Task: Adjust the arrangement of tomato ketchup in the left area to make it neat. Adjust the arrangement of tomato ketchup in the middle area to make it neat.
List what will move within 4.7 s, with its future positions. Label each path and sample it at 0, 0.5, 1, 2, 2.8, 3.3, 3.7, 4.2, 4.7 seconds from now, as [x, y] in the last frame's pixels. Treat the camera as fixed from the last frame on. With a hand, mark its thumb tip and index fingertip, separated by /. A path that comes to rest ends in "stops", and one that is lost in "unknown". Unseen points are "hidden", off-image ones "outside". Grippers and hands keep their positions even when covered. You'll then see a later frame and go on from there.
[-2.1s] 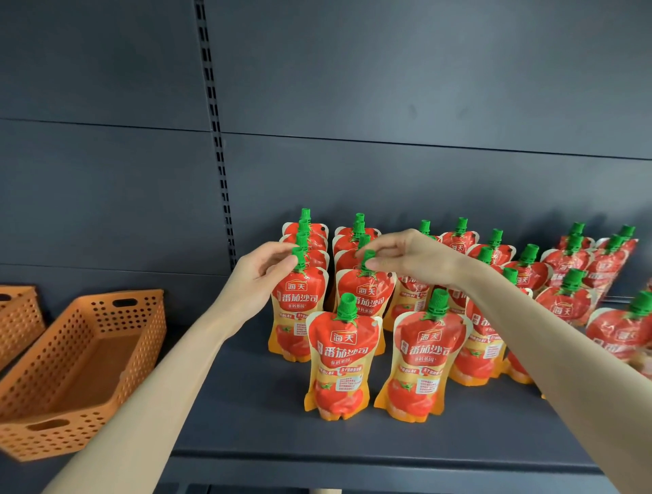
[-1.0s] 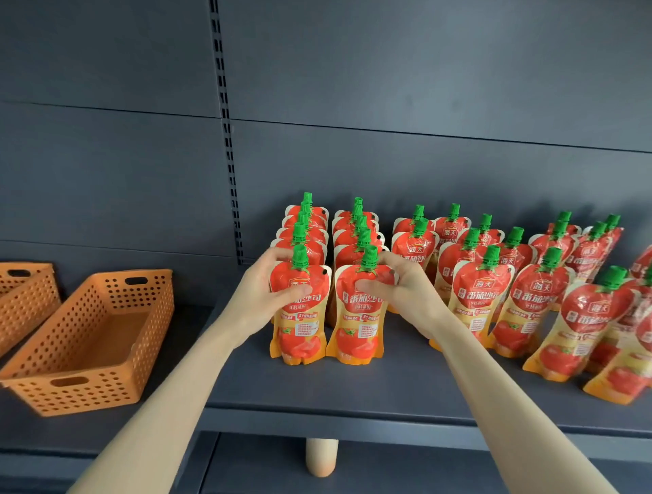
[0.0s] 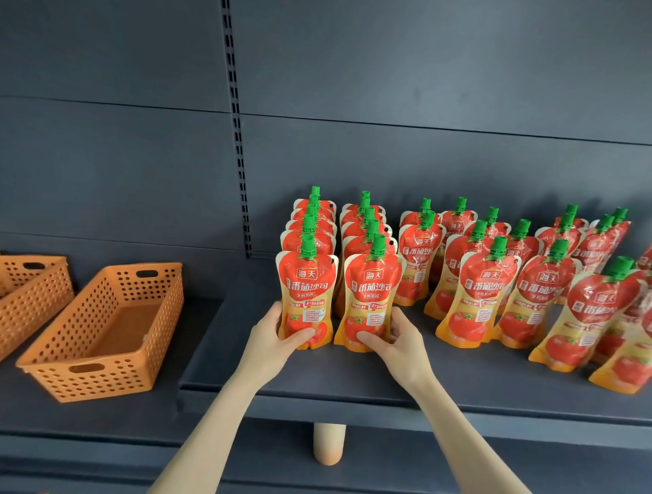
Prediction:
red ketchup pouch with green cap: [417, 218] [417, 218] [417, 218] [417, 218] [417, 218] [432, 223] [430, 221] [433, 221] [444, 214]
red ketchup pouch with green cap: [457, 223] [457, 223] [457, 223] [457, 223] [457, 223] [465, 221] [470, 219] [474, 217] [473, 209]
left hand: [316, 326]/[302, 300] [314, 323]/[299, 300] [313, 323]/[299, 300] [323, 311]/[322, 301] [446, 189]/[434, 181] [434, 210]/[422, 216] [430, 206]/[422, 213] [430, 207]/[424, 214] [436, 192]/[429, 192]
right hand: [357, 328]/[369, 306] [357, 328]/[369, 306] [357, 328]/[369, 308] [405, 316]/[404, 304] [478, 192]/[474, 181] [460, 205]/[453, 211] [468, 208]/[461, 213] [467, 206]/[459, 213] [473, 198]/[463, 197]

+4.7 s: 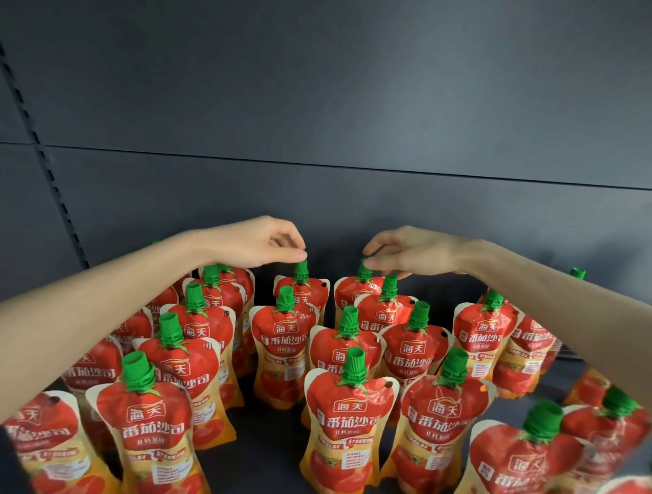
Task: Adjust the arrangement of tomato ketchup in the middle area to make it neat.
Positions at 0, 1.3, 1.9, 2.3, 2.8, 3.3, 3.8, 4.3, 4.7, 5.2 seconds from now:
red ketchup pouch with green cap: [282, 351] [291, 338] [290, 337] [286, 341] [291, 310] stops
red ketchup pouch with green cap: [384, 314] [366, 313] [366, 312] [365, 310] [357, 311] stops
red ketchup pouch with green cap: [339, 353] [339, 353] [339, 353] [339, 353] [341, 350] [294, 370] [287, 374] [281, 380] [279, 385] [254, 401]
red ketchup pouch with green cap: [413, 351] [413, 351] [413, 351] [413, 351] [411, 355] [382, 351] [369, 348] stops
left hand: [307, 255]/[308, 252] [306, 295]/[311, 294] [305, 292]/[311, 289] [305, 290]/[313, 278] [363, 318]/[369, 305] [310, 308]/[309, 310] [306, 306]/[307, 310] [304, 301]/[305, 304] [302, 307]/[308, 305] [298, 290]/[306, 276]
right hand: [363, 263]/[361, 256] [353, 288]/[349, 290] [352, 288]/[346, 289] [360, 288]/[353, 266] [404, 319]/[395, 312] [376, 309]/[367, 308] [363, 306]/[357, 306] [363, 304]/[357, 303] [363, 306]/[356, 304] [386, 306]/[384, 297]

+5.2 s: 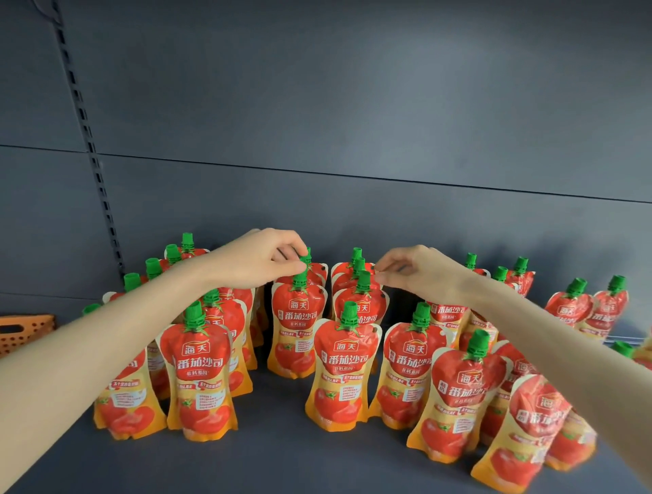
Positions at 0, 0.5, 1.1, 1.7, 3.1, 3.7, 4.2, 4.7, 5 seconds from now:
red ketchup pouch with green cap: [341, 372] [341, 373] [299, 361] [300, 352] [295, 347] [294, 348] [292, 351] [296, 338] [296, 338]
red ketchup pouch with green cap: [409, 369] [404, 373] [360, 362] [361, 356] [360, 346] [360, 348] [361, 350] [363, 338] [363, 338]
left hand: [308, 261]/[312, 253] [357, 330]/[364, 305] [312, 314]/[308, 279] [311, 387]/[264, 349] [306, 379]/[269, 356] [306, 378]/[270, 354] [303, 386]/[266, 356] [363, 419]/[360, 396] [482, 379]/[431, 326]
right hand: [372, 275]/[371, 271] [403, 328]/[398, 321] [355, 310]/[361, 287] [346, 377]/[379, 350] [350, 380]/[378, 354] [351, 380]/[377, 353] [352, 385]/[383, 356] [435, 440]/[437, 420] [572, 422]/[592, 388]

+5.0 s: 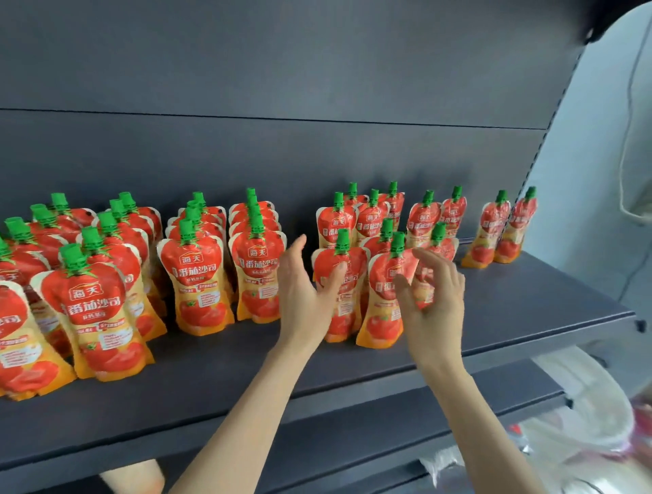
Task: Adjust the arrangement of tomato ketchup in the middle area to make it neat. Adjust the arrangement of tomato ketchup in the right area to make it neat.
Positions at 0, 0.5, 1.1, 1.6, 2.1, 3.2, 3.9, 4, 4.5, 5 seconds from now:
red ketchup pouch with green cap: [339, 290] [343, 300] [223, 325] [202, 311] [209, 305] [215, 297] [215, 298] [207, 296] stops
red ketchup pouch with green cap: [387, 295] [397, 302] [291, 309] [257, 304] [270, 297] [271, 292] [266, 295] [272, 311] stops
red ketchup pouch with green cap: [335, 224] [335, 224] [335, 224] [335, 224] [335, 224] [335, 224] [335, 224] [335, 224] [335, 224] [339, 241]
left hand: [343, 261]/[307, 232] [346, 276]/[341, 273] [211, 292]/[206, 287] [209, 331]/[174, 317] [204, 338]/[165, 322] [203, 336]/[167, 323] [198, 352]/[176, 336] [205, 354]/[192, 336] [309, 205]/[310, 194] [354, 191]/[336, 182]
right hand: [398, 273]/[409, 247] [394, 263]/[401, 250] [276, 261]/[281, 242] [241, 307]/[273, 276] [251, 326]/[276, 294] [256, 328]/[283, 297] [266, 328]/[291, 299] [277, 323]/[292, 302] [372, 212]/[360, 208] [387, 187]/[383, 180]

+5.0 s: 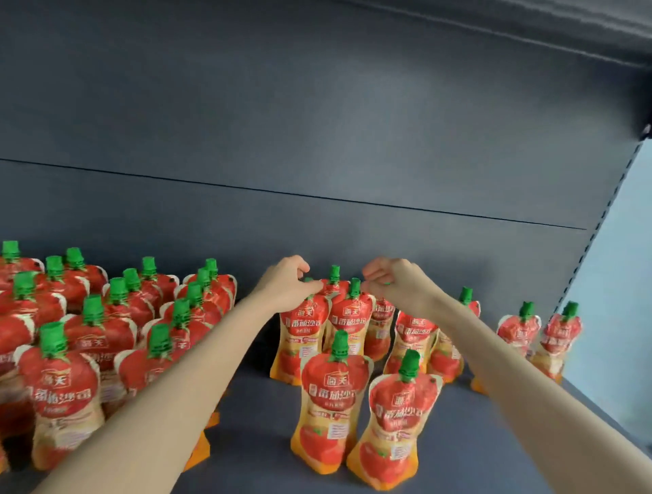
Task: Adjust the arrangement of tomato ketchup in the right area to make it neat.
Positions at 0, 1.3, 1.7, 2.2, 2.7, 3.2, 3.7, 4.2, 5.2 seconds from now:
red ketchup pouch with green cap: [301, 336] [283, 327] [275, 323] [279, 326] stops
red ketchup pouch with green cap: [348, 318] [337, 318] [328, 316] [334, 304] stops
red ketchup pouch with green cap: [333, 289] [333, 289] [333, 289] [333, 289] [342, 288] [372, 278] [372, 233] [285, 331] [281, 342]
red ketchup pouch with green cap: [379, 326] [379, 326] [379, 326] [379, 326] [380, 314] [414, 267] [439, 230] [350, 315] [331, 326]
left hand: [323, 280]/[308, 264] [299, 280]/[289, 277] [290, 280]/[280, 275] [337, 251]/[328, 253] [346, 267]/[339, 270] [377, 225]/[376, 228] [373, 151]/[375, 152] [296, 254]/[301, 255] [275, 306]/[275, 295]
right hand: [362, 282]/[362, 270] [330, 285]/[327, 274] [324, 284]/[320, 275] [365, 259]/[363, 252] [379, 275]/[372, 270] [411, 232]/[407, 226] [430, 168]/[430, 162] [346, 273]/[342, 266] [333, 316]/[335, 306]

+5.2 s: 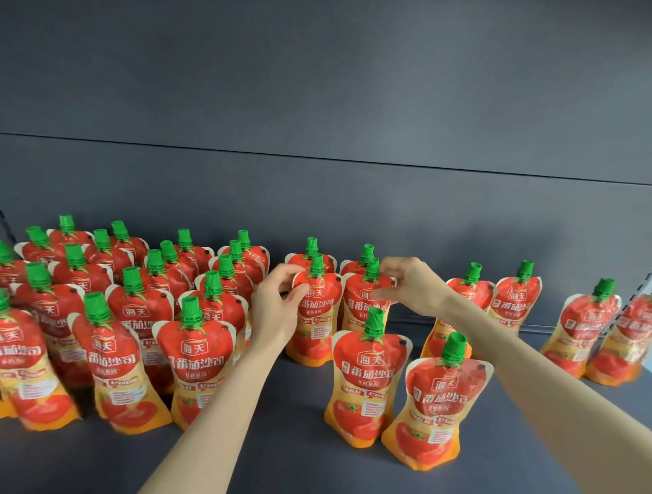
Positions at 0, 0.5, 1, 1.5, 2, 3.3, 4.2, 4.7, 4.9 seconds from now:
red ketchup pouch with green cap: [306, 262] [306, 262] [306, 262] [306, 262] [302, 256] [299, 248] [308, 246] stops
left hand: [305, 280]/[306, 268] [318, 293]/[300, 268] [315, 287]/[294, 263] [321, 232]/[316, 218] [319, 239]/[322, 240] [313, 244]/[320, 249] [325, 225]/[325, 225] [320, 274]/[320, 266] [317, 271]/[315, 263]
right hand: [368, 292]/[369, 281] [366, 298]/[365, 278] [366, 296]/[366, 277] [372, 238]/[370, 234] [364, 248]/[356, 248] [365, 248]/[357, 248] [369, 237]/[365, 229] [362, 276]/[360, 272] [362, 274]/[354, 267]

